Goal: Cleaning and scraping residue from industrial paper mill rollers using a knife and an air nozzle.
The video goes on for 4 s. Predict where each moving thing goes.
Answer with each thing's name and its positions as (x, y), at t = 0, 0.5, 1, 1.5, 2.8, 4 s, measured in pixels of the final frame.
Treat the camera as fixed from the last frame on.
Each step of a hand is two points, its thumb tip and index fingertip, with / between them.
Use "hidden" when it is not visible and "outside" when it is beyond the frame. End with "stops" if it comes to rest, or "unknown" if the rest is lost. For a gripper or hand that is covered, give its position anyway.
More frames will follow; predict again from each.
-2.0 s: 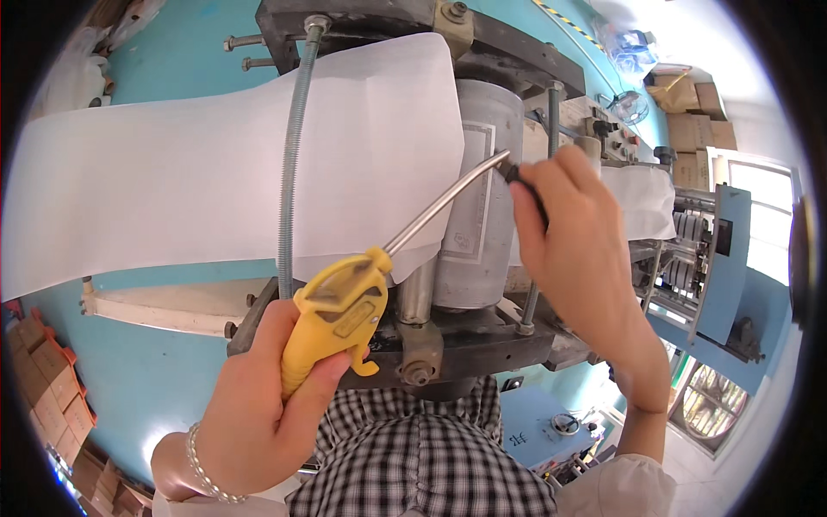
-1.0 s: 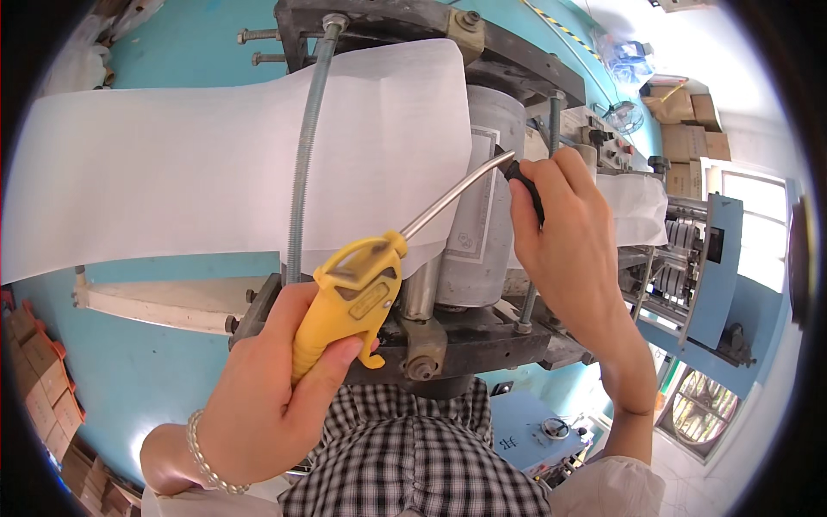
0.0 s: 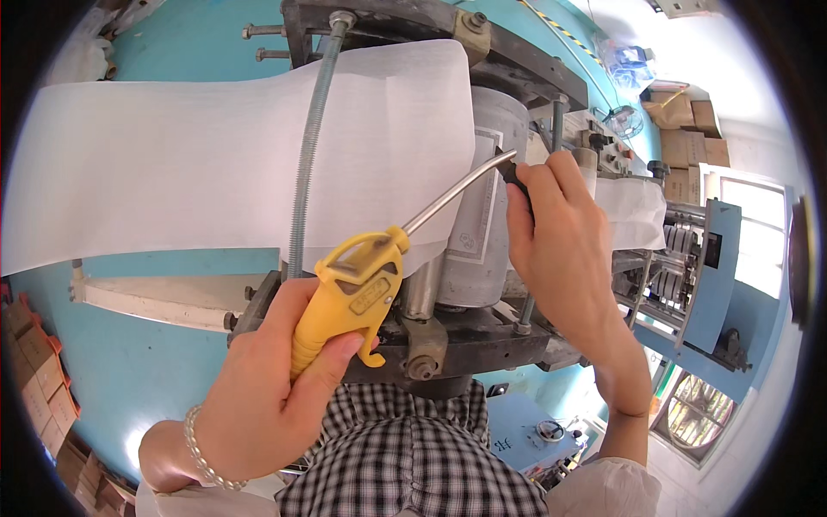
yellow air blow gun with metal nozzle: (364, 277) (363, 274) (359, 273) (333, 282) (319, 282) (344, 262)
black utility knife: (517, 180) (523, 185) (534, 197) (531, 142) (532, 149) (516, 144)
left hand: (335, 339)/(330, 270) (344, 337)/(333, 302) (341, 333)/(328, 301) (318, 336)/(320, 280) (317, 323)/(312, 290) (344, 317)/(336, 283)
right hand: (515, 193)/(527, 193) (522, 193)/(531, 186) (533, 196)/(538, 179) (530, 149)/(533, 137) (533, 156)/(535, 145) (522, 153)/(524, 141)

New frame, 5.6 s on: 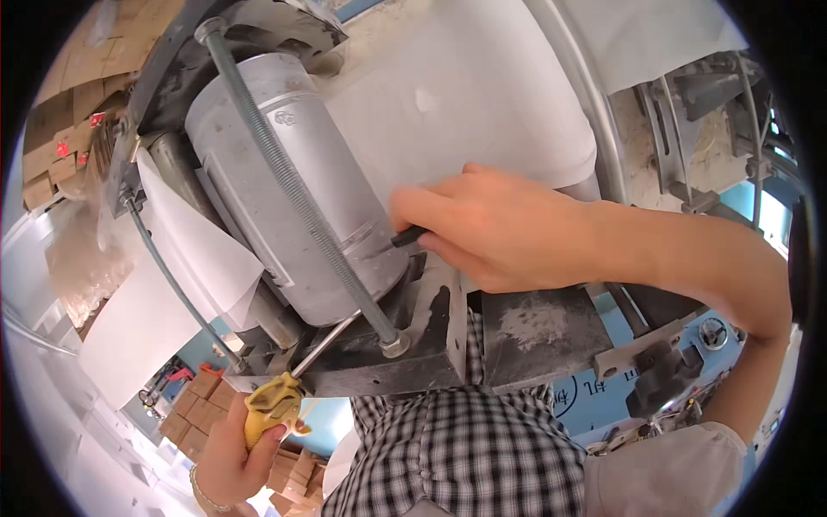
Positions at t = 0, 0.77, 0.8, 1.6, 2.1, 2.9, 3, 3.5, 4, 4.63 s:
yellow air blow gun with metal nozzle: (278, 398) (253, 400) (252, 401) (246, 402) (247, 404) (267, 396) (267, 394) (251, 398) (256, 403) (254, 407)
left hand: (273, 432)/(264, 405) (252, 428)/(244, 403) (254, 428)/(246, 403) (248, 428)/(241, 409) (251, 430)/(249, 412) (258, 425)/(245, 388) (258, 422)/(244, 385) (253, 426)/(241, 396) (254, 430)/(243, 399) (253, 431)/(247, 407)
right hand: (433, 248)/(419, 233) (433, 262)/(407, 250) (432, 264)/(405, 250) (455, 255)/(443, 238) (434, 269)/(414, 250) (453, 257)/(434, 235) (438, 259)/(413, 233) (455, 255)/(437, 233) (444, 274)/(423, 257) (443, 274)/(427, 259)

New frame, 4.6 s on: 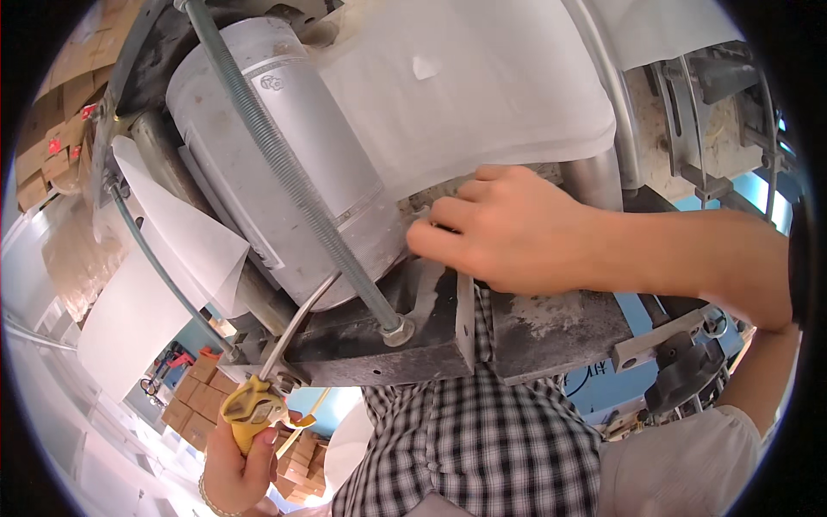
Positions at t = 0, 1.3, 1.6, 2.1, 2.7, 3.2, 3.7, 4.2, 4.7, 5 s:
yellow air blow gun with metal nozzle: (255, 401) (297, 395) stops
black utility knife: hidden (417, 247) (420, 246) (443, 234) hidden hidden hidden (434, 232) (409, 245) (437, 228)
left hand: (255, 427)/(247, 401) (304, 428)/(286, 406) stops
right hand: (457, 251)/(439, 235) (440, 248)/(432, 241) (443, 246)/(439, 240) (461, 240)/(431, 228) (444, 241)/(428, 235) (439, 242)/(394, 238) (437, 249)/(427, 242) (454, 234)/(448, 229) (447, 244)/(399, 239) (458, 229)/(444, 222)

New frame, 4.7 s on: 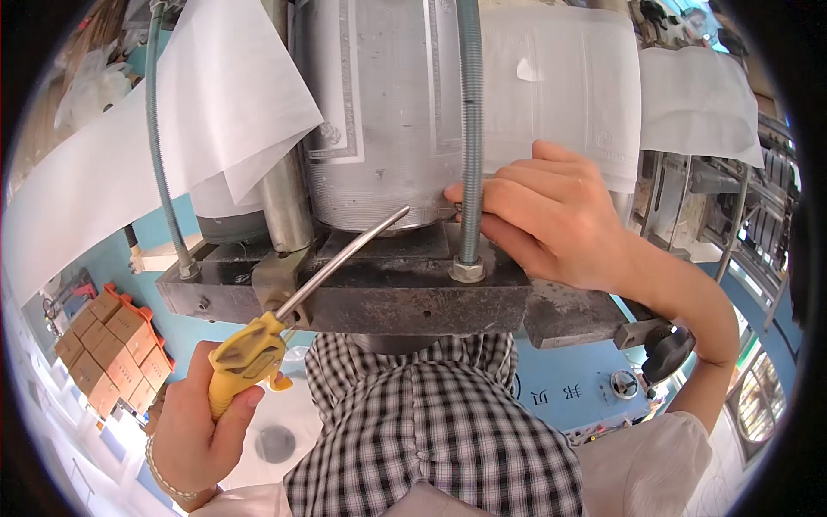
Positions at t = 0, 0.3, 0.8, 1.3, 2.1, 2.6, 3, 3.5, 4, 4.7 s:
yellow air blow gun with metal nozzle: (252, 348) (250, 348) (262, 345) (257, 339) (261, 334) (260, 337) (261, 339) (261, 339) (256, 335) (263, 349)
black utility knife: (459, 207) (485, 202) (485, 204) (484, 207) hidden hidden hidden hidden (475, 203) (471, 205)
right hand: (489, 220)/(459, 195) (500, 210)/(500, 197) (484, 221)/(476, 201) (486, 216)/(493, 206) (481, 211)/(492, 204) (477, 215)/(489, 205) (477, 219)/(488, 207) (471, 216)/(486, 207) (478, 215)/(487, 203) (469, 216)/(485, 206)

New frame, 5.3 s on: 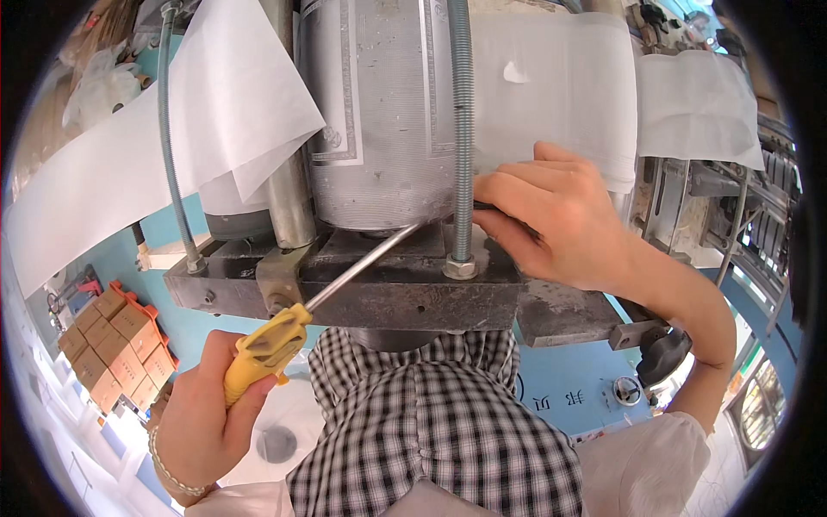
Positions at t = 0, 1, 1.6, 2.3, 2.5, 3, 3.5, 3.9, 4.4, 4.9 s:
yellow air blow gun with metal nozzle: (274, 340) (288, 336) (301, 332) (292, 331) (297, 339) (294, 330) (280, 335) (275, 332) (272, 337) (265, 337)
black utility knife: (482, 206) (503, 218) (509, 211) (515, 197) (508, 195) (519, 195) (497, 199) (496, 208) (491, 204) (486, 201)
left hand: (263, 384)/(247, 353) (279, 383)/(259, 350) (287, 380)/(262, 348) (282, 380)/(257, 347) (283, 386)/(259, 353) (276, 378)/(257, 347) (264, 383)/(246, 354) stops
right hand: (481, 218)/(481, 203) (491, 219)/(493, 205) (508, 219)/(504, 205) (490, 217)/(485, 188) (472, 217)/(468, 196) (506, 216)/(507, 194) (487, 212)/(493, 201) (491, 209)/(496, 203) (480, 217)/(477, 197) (479, 216)/(482, 201)

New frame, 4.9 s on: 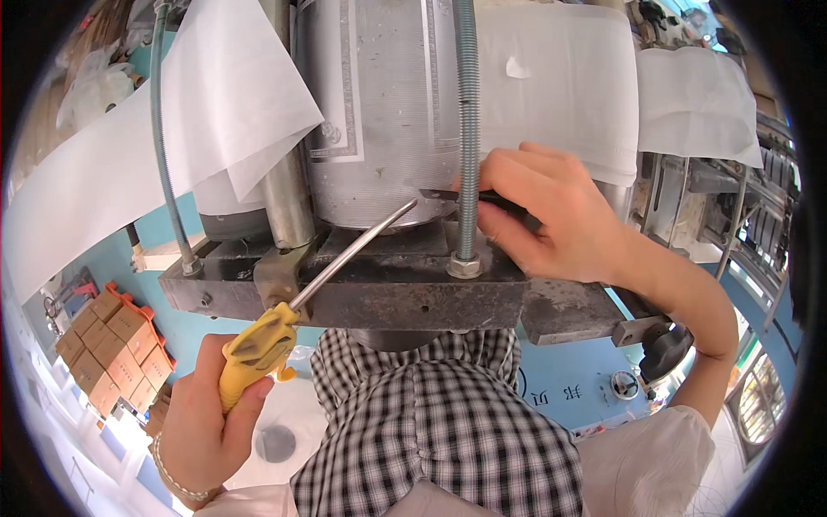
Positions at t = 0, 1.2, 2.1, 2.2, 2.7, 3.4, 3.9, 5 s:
yellow air blow gun with metal nozzle: (264, 339) (255, 327) (208, 332) stops
black utility knife: (488, 198) (474, 181) hidden hidden hidden hidden hidden hidden
left hand: (261, 383)/(245, 348) (258, 373)/(239, 341) (216, 374)/(203, 331) (222, 377)/(211, 340) (221, 375)/(215, 355) (223, 381)/(219, 348) (228, 375)/(222, 346) (217, 375)/(217, 344)
right hand: (481, 213)/(485, 198) (473, 199)/(470, 183) (463, 223)/(468, 206) (468, 226)/(462, 208) (483, 232)/(478, 209) (477, 231)/(480, 219) (475, 232)/(478, 222) (488, 239)/(480, 219)

